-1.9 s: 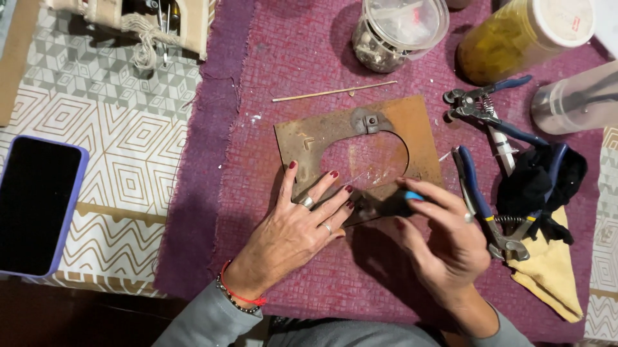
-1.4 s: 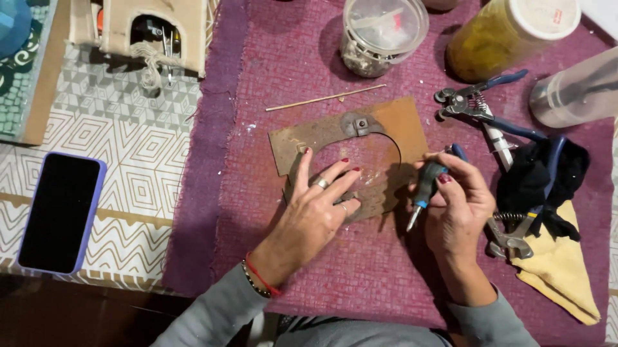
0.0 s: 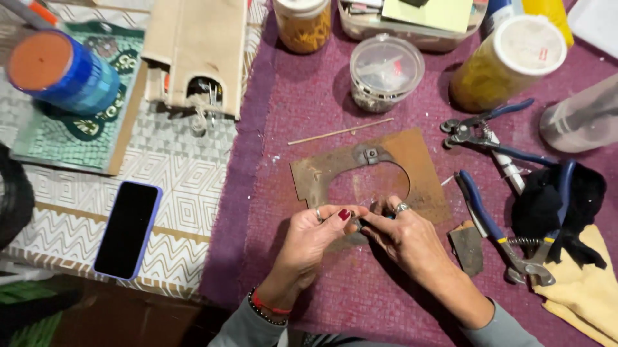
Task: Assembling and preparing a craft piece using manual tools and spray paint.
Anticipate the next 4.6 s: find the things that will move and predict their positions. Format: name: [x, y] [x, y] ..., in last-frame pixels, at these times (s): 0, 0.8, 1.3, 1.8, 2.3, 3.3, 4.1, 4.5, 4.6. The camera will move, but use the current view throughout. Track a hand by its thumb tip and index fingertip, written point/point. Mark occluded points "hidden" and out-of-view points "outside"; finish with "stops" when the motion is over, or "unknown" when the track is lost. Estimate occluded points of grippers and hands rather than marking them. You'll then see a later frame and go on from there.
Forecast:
stubby blue and black screwdriver: [379, 214] [404, 221] [402, 215] [412, 205] [415, 163] [446, 120] [453, 216] [470, 203] [469, 202]
small square metal clip: [355, 222] [360, 182] [352, 168] [302, 82] [304, 95] stops
clear round plastic tub lid: [386, 66] [386, 66] [386, 66] [386, 66] [386, 66] [387, 50] [390, 67] stops
left hand: [346, 211]/[355, 209] [349, 185]/[349, 177] [344, 166]/[343, 157] [300, 80]/[303, 72] [328, 125]/[329, 111] [373, 82]/[377, 73] [347, 254]/[304, 199] [339, 245]/[311, 194] [330, 239]/[307, 191]
right hand: [366, 231]/[361, 221] [376, 192]/[374, 189] [374, 189]/[369, 180] [386, 184]/[381, 177] [397, 124]/[391, 107] [434, 85]/[415, 69] [440, 213]/[444, 190] [449, 196]/[442, 183] [449, 200]/[441, 183]

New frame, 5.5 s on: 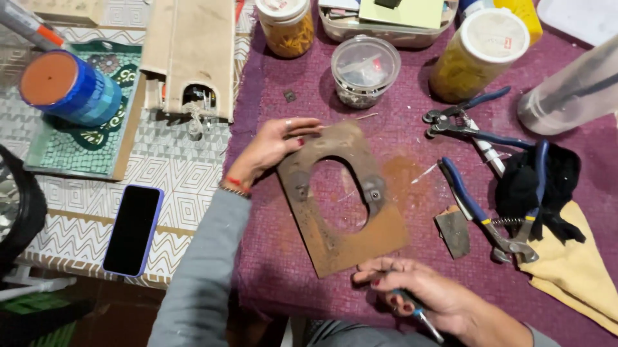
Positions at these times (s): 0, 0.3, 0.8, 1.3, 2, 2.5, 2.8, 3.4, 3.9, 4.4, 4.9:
rusty metal plate with oval cutout: [342, 198] [356, 195] stops
stubby blue and black screwdriver: [413, 307] [400, 305] [441, 238] [414, 261] [459, 205] [443, 197] [433, 205] [443, 206] [434, 210] [439, 213] [435, 216]
left hand: [297, 151]/[317, 122] [324, 136]/[358, 119] [328, 172]/[350, 150] [395, 240]/[380, 198] [398, 278]/[379, 220] [379, 266]/[380, 239] [374, 263]/[378, 242] [372, 261]/[377, 243] [390, 279]/[378, 223] [374, 268]/[338, 206] [400, 270]/[392, 225]
right hand: [382, 283]/[361, 272] [371, 277]/[352, 275] [424, 234]/[426, 213] [395, 275]/[407, 222] [442, 218]/[441, 185] [448, 210]/[457, 197] [451, 204]/[433, 201] [451, 221]/[438, 205] [448, 211]/[456, 227] [450, 225]/[455, 212] [439, 224]/[465, 220]

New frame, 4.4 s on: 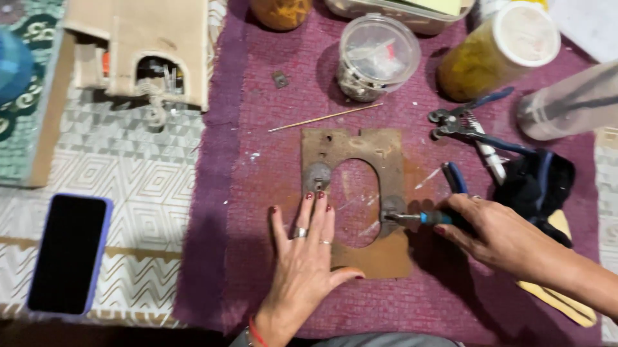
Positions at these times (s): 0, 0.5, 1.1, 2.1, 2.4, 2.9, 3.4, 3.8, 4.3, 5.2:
stubby blue and black screwdriver: [433, 219] [428, 221] [427, 221] [399, 218] [395, 219] [399, 218] [399, 220] [403, 221] [419, 214] [407, 214]
left hand: [365, 277]/[329, 209] [394, 281]/[388, 232] [395, 286]/[385, 235] [390, 277]/[381, 247] stops
right hand: [445, 232]/[449, 218] [433, 231]/[459, 227] [432, 233]/[455, 221] [409, 217]/[437, 214] [409, 217]/[433, 208] [409, 219]/[436, 217] [406, 220]/[438, 216] [432, 221]/[445, 224] [419, 223]/[441, 227] [412, 216]/[437, 228]

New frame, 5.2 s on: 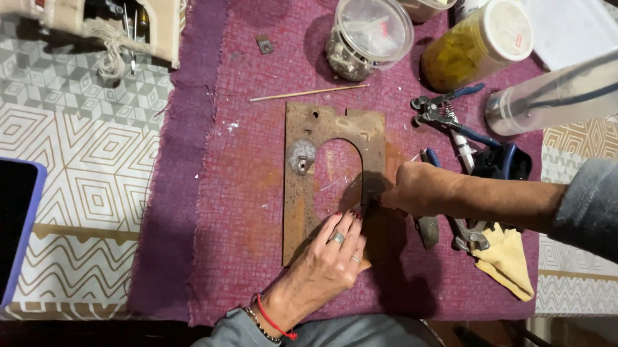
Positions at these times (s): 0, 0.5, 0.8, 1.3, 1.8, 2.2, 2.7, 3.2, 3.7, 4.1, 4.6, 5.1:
stubby blue and black screwdriver: [381, 200] [379, 201] [382, 202] [382, 205] [382, 206] [380, 206] [377, 202] [376, 203] [380, 196] [382, 192] [426, 209] [418, 211]
left hand: [365, 262]/[358, 234] [376, 279]/[376, 252] [378, 286]/[383, 259] [378, 285]/[381, 258] [377, 285]/[382, 257] [375, 286]/[380, 260] [374, 286]/[374, 264] [371, 284]/[377, 258] [370, 280]/[375, 253] [368, 279]/[374, 248] [358, 264]/[362, 244] [367, 261]/[371, 236]
right hand: [386, 201]/[408, 213] [390, 201]/[414, 215] [390, 201]/[415, 209] [390, 204]/[411, 205] [390, 204]/[409, 203] [390, 202]/[413, 201] [387, 199]/[408, 199] [388, 199]/[404, 206] [391, 218]/[373, 197] [391, 191]/[404, 187] [416, 218]/[421, 220] [411, 217]/[416, 213]

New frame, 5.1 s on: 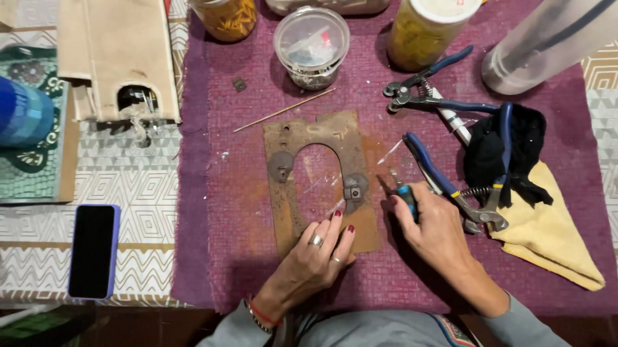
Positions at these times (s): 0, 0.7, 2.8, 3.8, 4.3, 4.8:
rusty metal plate with oval cutout: [318, 185] [280, 163] hidden [314, 213] stops
stubby blue and black screwdriver: [406, 197] [396, 186] [281, 121] [240, 142] stops
silver and orange spray can: hidden outside outside outside [261, 290] [303, 331]
orange spray can cap with red straw: hidden hidden outside hidden [213, 223] [253, 227]
left hand: [354, 252]/[349, 227] [282, 237]/[269, 218] outside unknown
right hand: [398, 204]/[405, 198] [384, 207]/[358, 166] [286, 115]/[277, 113] [105, 182]/outside [281, 260]/[274, 176] [287, 263]/[308, 165]

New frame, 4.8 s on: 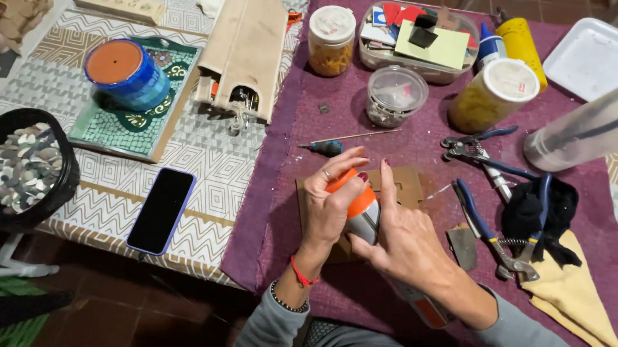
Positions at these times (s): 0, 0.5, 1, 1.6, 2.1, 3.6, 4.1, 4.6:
silver and orange spray can: [391, 258] [405, 260] [408, 254] [412, 238] [375, 197] [369, 197] [369, 197] [412, 224]
orange spray can cap with red straw: [351, 193] [282, 174] [274, 181] [267, 182] [267, 182] [265, 181] stops
left hand: [358, 183]/[364, 165] [282, 158]/[287, 145] [259, 164]/[274, 156] [249, 166]/[265, 158] [246, 164]/[264, 157] [243, 161]/[261, 155] stops
right hand: [357, 236]/[391, 163] [384, 235]/[378, 183] [408, 218]/[366, 187] [374, 216]/[360, 186] [368, 207]/[347, 184] [365, 206]/[348, 180] [365, 206]/[350, 180] [390, 216]/[378, 153]

